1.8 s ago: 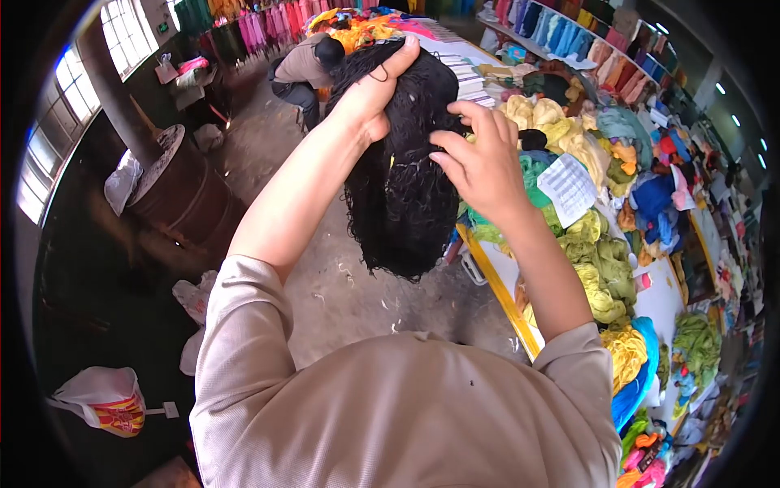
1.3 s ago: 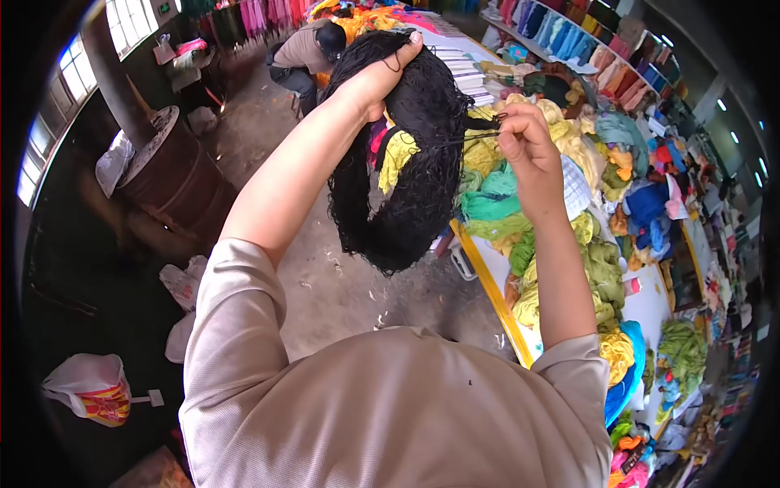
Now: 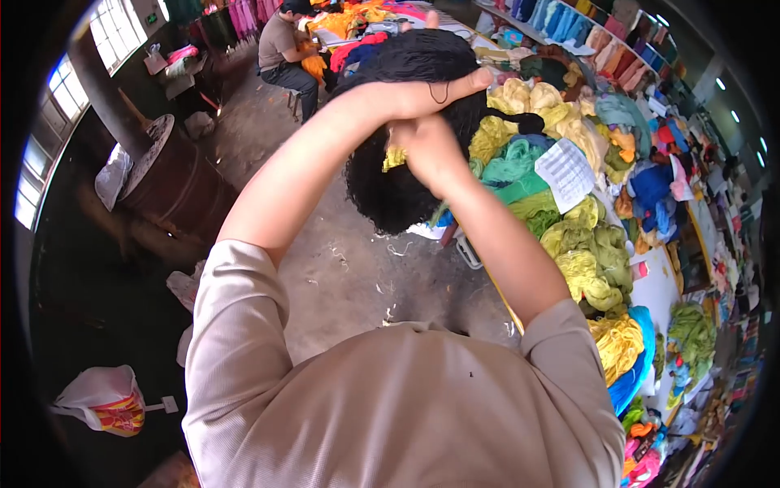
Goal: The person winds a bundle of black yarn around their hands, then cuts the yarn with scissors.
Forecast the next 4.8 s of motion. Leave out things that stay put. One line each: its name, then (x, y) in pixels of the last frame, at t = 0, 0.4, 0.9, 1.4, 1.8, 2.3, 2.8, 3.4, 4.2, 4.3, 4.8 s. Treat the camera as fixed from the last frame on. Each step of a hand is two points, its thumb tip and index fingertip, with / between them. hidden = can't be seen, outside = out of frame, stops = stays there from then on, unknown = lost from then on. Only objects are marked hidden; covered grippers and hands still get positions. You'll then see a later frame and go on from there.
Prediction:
black yarn hank: (412, 122) (431, 118) (435, 116) (433, 183) (410, 183) (390, 169) (397, 164) (397, 157) (395, 155) (396, 152) (373, 149)
left hand: (481, 84)/(464, 48) (350, 85)/(357, 67) (357, 77)/(363, 56) (383, 139)/(392, 118) (460, 154)/(479, 130) (346, 183)/(371, 118) (297, 101)/(379, 84) (326, 91)/(408, 87) (319, 90)/(381, 78) (321, 87)/(385, 76) (301, 75)/(371, 64)
right hand: (388, 128)/(389, 128) (492, 63)/(484, 50) (514, 57)/(506, 25) (533, 176)/(534, 166) (452, 199)/(463, 172) (472, 146)/(462, 150) (464, 136)/(463, 156) (443, 159)/(450, 151) (451, 163)/(462, 144) (433, 184)/(441, 160) (417, 163)/(424, 131)

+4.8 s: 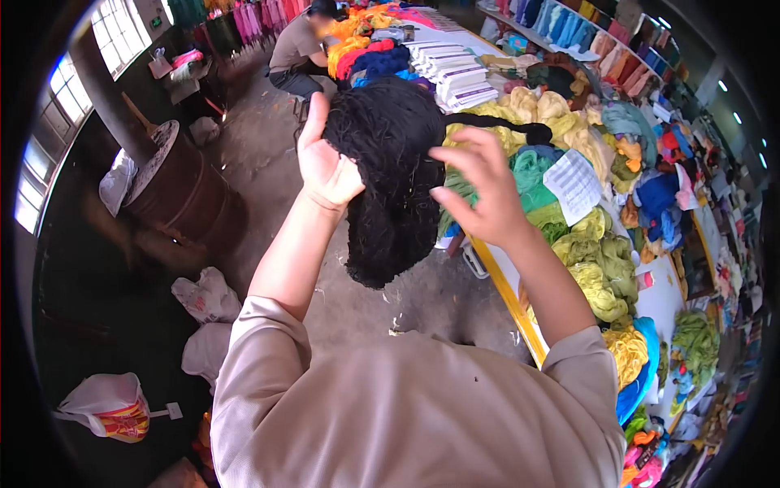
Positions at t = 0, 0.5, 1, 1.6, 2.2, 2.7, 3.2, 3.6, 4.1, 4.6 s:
black yarn hank: (390, 174) (409, 180) (434, 189) (448, 194) (448, 162) (479, 154) (490, 150) (507, 155) (501, 164) (492, 141)
left hand: (314, 94)/(388, 84) (372, 166)/(381, 135) (384, 170)/(398, 173) (386, 160)/(406, 165) (358, 27)/(477, 50) outside outside outside outside outside
right hand: (436, 191)/(444, 158) (521, 127)/(506, 127) (551, 120)/(534, 114) (556, 126)/(537, 121) (511, 99)/(497, 103) (560, 113)/(542, 94) (559, 131)/(579, 104) (556, 169)/(570, 158) (563, 160)/(578, 147) (509, 160)/(527, 155)

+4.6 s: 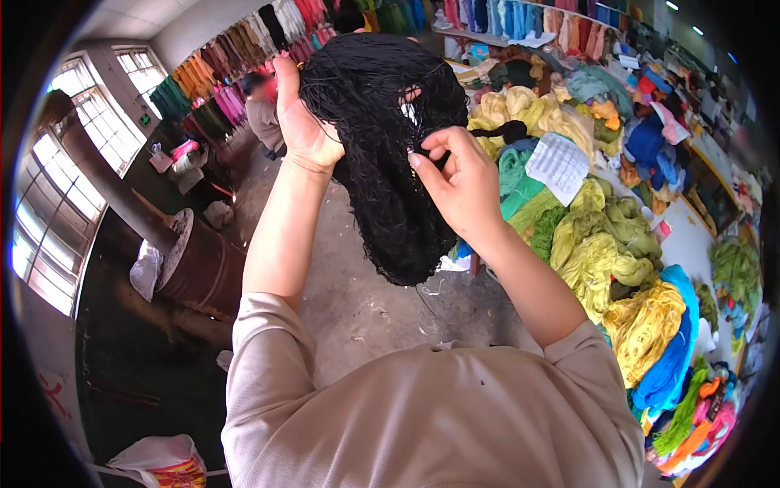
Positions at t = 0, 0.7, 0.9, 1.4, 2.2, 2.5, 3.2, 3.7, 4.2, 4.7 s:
black yarn hank: (390, 152) (398, 166) (400, 170) (404, 185) (410, 190) (411, 189) (411, 184) (407, 178) (405, 177) (401, 175)
left hand: (275, 60)/(362, 38) (282, 64)/(364, 48) (283, 68)/(365, 52) (300, 75)/(369, 64) (311, 82)/(383, 77) (317, 82)/(388, 79) (325, 80)/(399, 83) stops
right hand: (417, 161)/(429, 151) (452, 161)/(451, 156) (482, 151)/(467, 147) (509, 145)/(497, 149) (504, 154)/(504, 161) (506, 157)/(504, 161) (491, 162)/(491, 165) (485, 164)/(486, 169) (484, 162)/(484, 165) (494, 152)/(499, 154)

